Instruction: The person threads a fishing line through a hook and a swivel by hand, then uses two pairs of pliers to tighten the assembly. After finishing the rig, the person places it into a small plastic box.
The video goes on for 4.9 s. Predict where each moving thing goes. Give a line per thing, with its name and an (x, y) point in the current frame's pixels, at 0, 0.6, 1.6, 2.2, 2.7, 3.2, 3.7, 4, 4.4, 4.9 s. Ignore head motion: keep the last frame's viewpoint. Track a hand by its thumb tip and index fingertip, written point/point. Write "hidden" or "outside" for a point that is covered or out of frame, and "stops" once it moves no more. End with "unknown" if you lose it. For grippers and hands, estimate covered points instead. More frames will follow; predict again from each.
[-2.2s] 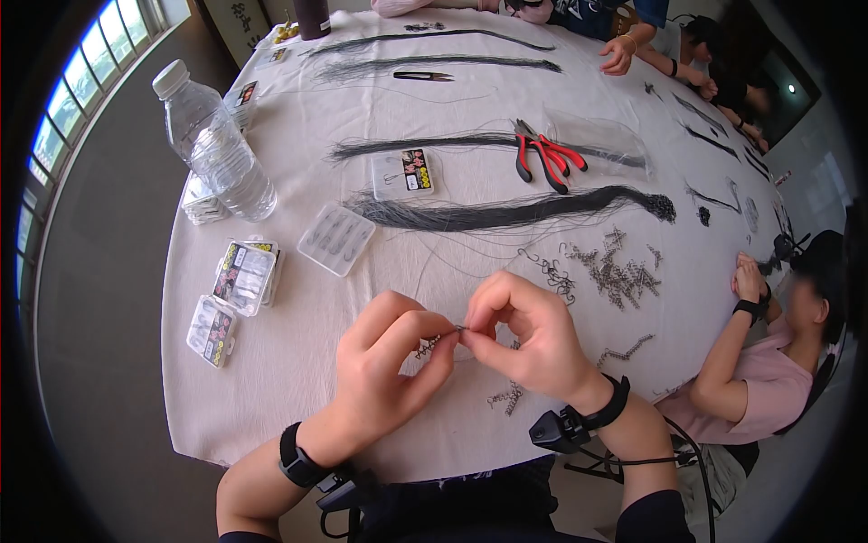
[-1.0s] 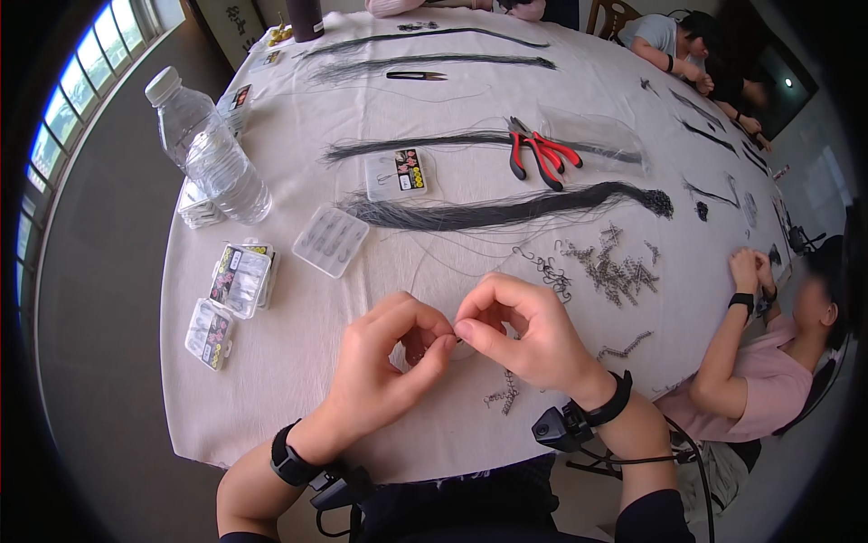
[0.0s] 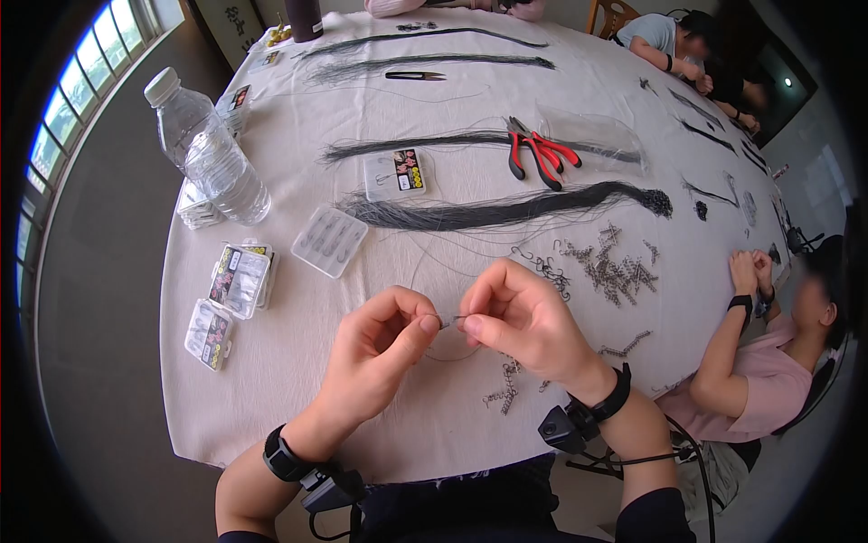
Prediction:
metal spring and swivel assembly: (442, 324) (435, 322) (420, 341) (420, 342) (422, 325) (416, 339) (428, 334) (433, 328) (439, 324) (441, 330)
right hand: (466, 322)/(471, 317) (465, 334)/(450, 319) (460, 332)/(458, 326) (465, 327)/(466, 322) (468, 309)/(459, 301) (456, 331)/(456, 323) (461, 321)/(459, 314) (459, 324)/(462, 318) (454, 333)/(465, 321) (462, 321)/(483, 306)

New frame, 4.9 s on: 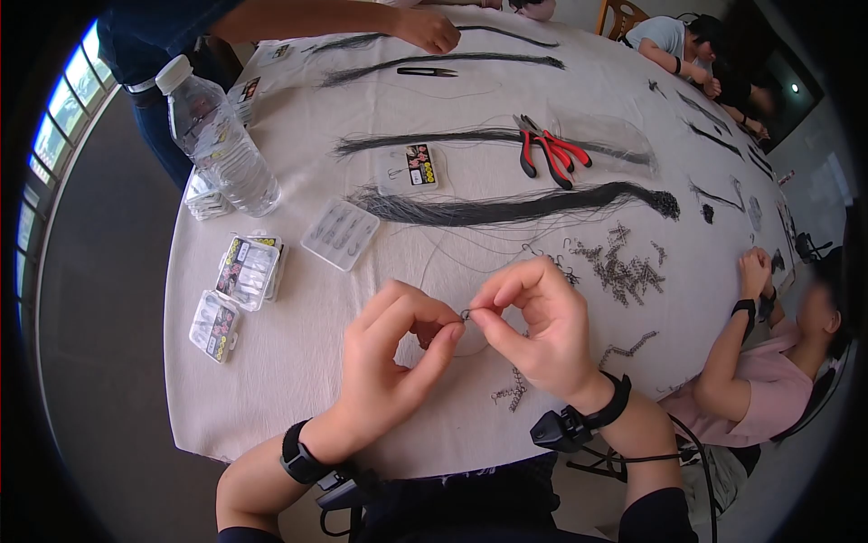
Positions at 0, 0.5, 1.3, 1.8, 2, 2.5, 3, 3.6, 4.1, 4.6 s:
metal spring and swivel assembly: (454, 324) (461, 324) (447, 317) (441, 301) (455, 319) (451, 312) (439, 307) (448, 312) (457, 316) (464, 321)
small fishing hook: (467, 315) (482, 297) (482, 318) (490, 295) (503, 295) (529, 295) (548, 296) (502, 310) (480, 314) (476, 320)
left hand: (453, 329)/(448, 323) (456, 328)/(456, 318) (441, 309)/(454, 303) (444, 308)/(447, 294) (453, 324)/(447, 305) (450, 322)/(445, 306) (439, 317)/(433, 304) (444, 317)/(442, 306) (450, 324)/(451, 312) (458, 331)/(457, 318)
right hand: (476, 315)/(497, 301) (488, 300)/(507, 285) (489, 308)/(525, 288) (488, 293)/(500, 279) (456, 333)/(473, 316) (497, 312)/(501, 291) (565, 294)/(566, 284) (522, 307)/(505, 303) (497, 323)/(480, 311) (481, 325)/(488, 327)

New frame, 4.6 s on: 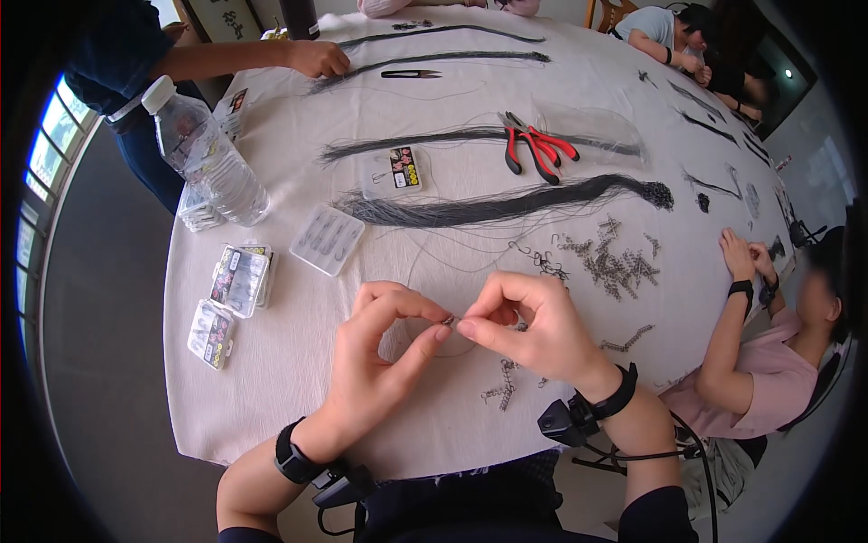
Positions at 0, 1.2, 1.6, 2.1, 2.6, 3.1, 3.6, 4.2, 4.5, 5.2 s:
metal spring and swivel assembly: (446, 322) (446, 330) (451, 328) (430, 341) (422, 344) (424, 345) (439, 335) stops
right hand: (463, 325)/(471, 327) (466, 327)/(461, 323) (465, 321)/(462, 316) (457, 327)/(450, 323) (461, 329)/(459, 321) (464, 331)/(468, 324) (463, 328)/(467, 321) (465, 330)/(469, 324) (466, 327)/(471, 322) (462, 327)/(463, 322)

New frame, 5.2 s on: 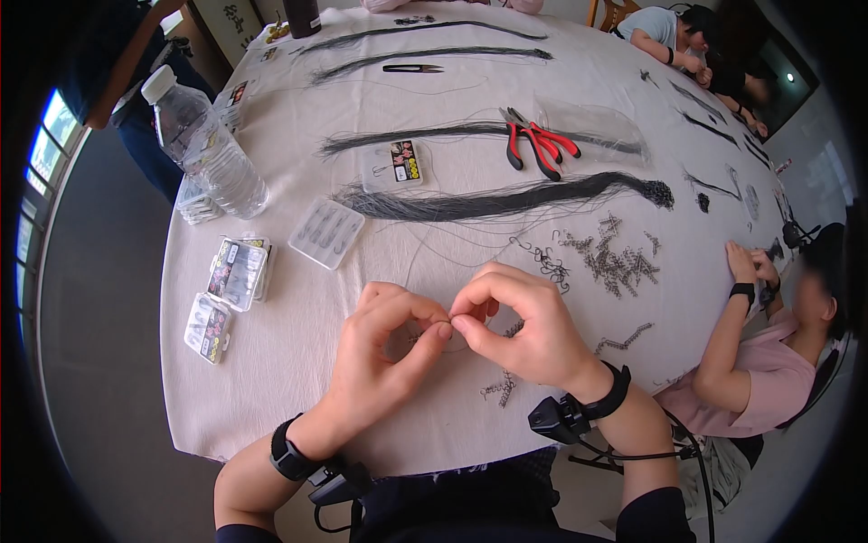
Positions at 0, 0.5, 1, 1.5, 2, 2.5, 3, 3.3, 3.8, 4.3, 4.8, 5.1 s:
metal spring and swivel assembly: (434, 329) (438, 323) (438, 322) (435, 327) (441, 322) (438, 323) (437, 319) (437, 321) (434, 310) (427, 325) (433, 319) (425, 325)
left hand: (442, 331)/(440, 326) (442, 329)/(440, 324) (433, 321)/(431, 316) (439, 326)/(436, 318) (435, 326)/(433, 318) (428, 321)/(428, 314) (427, 318)/(426, 311) (428, 321)/(428, 314) (423, 317)/(421, 312) (433, 325)/(431, 316) stops
right hand: (463, 322)/(465, 317) (462, 318)/(464, 312) (459, 322)/(463, 314) (456, 332)/(457, 326) (465, 314)/(451, 298) (451, 338)/(437, 328) (455, 326)/(443, 319) (451, 334)/(432, 320) (460, 314)/(459, 312) (458, 323)/(470, 322) (457, 321)/(463, 318) (456, 321)/(463, 318)

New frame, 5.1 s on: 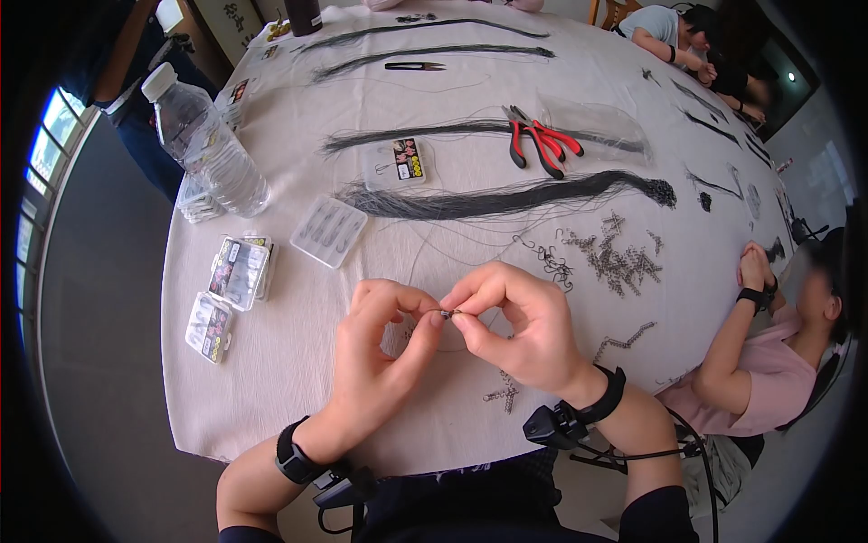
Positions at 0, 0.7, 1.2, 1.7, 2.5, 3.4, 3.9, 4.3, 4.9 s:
right hand: (460, 320)/(467, 317) (460, 319)/(467, 316) (460, 319)/(469, 313) (452, 326)/(473, 319) (458, 329)/(467, 319) (458, 328)/(470, 319) (461, 319)/(469, 310) (462, 316)/(463, 306) (458, 341)/(453, 320)

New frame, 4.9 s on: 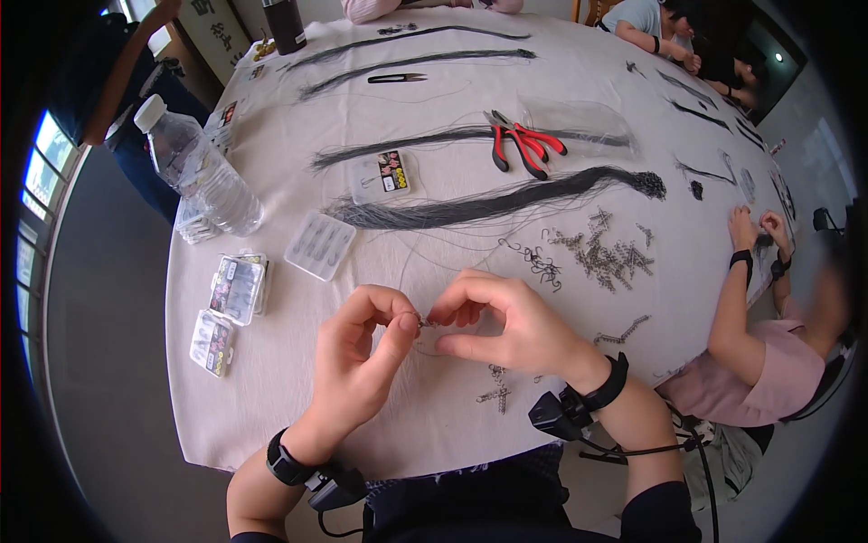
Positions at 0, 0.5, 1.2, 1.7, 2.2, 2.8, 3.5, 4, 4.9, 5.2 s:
metal spring and swivel assembly: (420, 324) (419, 326) (419, 330) (414, 329) (403, 338) (408, 337) (411, 334) (410, 341) (425, 337) (422, 329)
small fishing hook: (429, 323) (436, 321) (433, 325) (441, 330) (433, 324) (439, 321) (439, 324) (442, 318) (446, 317) (449, 320)
left hand: (412, 319)/(412, 317) (411, 317)/(413, 316) (412, 317)/(415, 321) (406, 314)/(411, 319) (417, 329)/(406, 323) (420, 329)/(417, 322) (422, 331)/(420, 325) (426, 334)/(424, 327) (431, 344)/(435, 334) (421, 335)/(416, 330)
right hand: (445, 344)/(439, 325) (446, 331)/(445, 324) (442, 334)/(435, 323) (451, 330)/(454, 322) (442, 329)/(443, 319) (448, 326)/(451, 318) (446, 333)/(452, 316) (451, 316)/(459, 305) (451, 320)/(460, 304) (456, 322)/(461, 312)

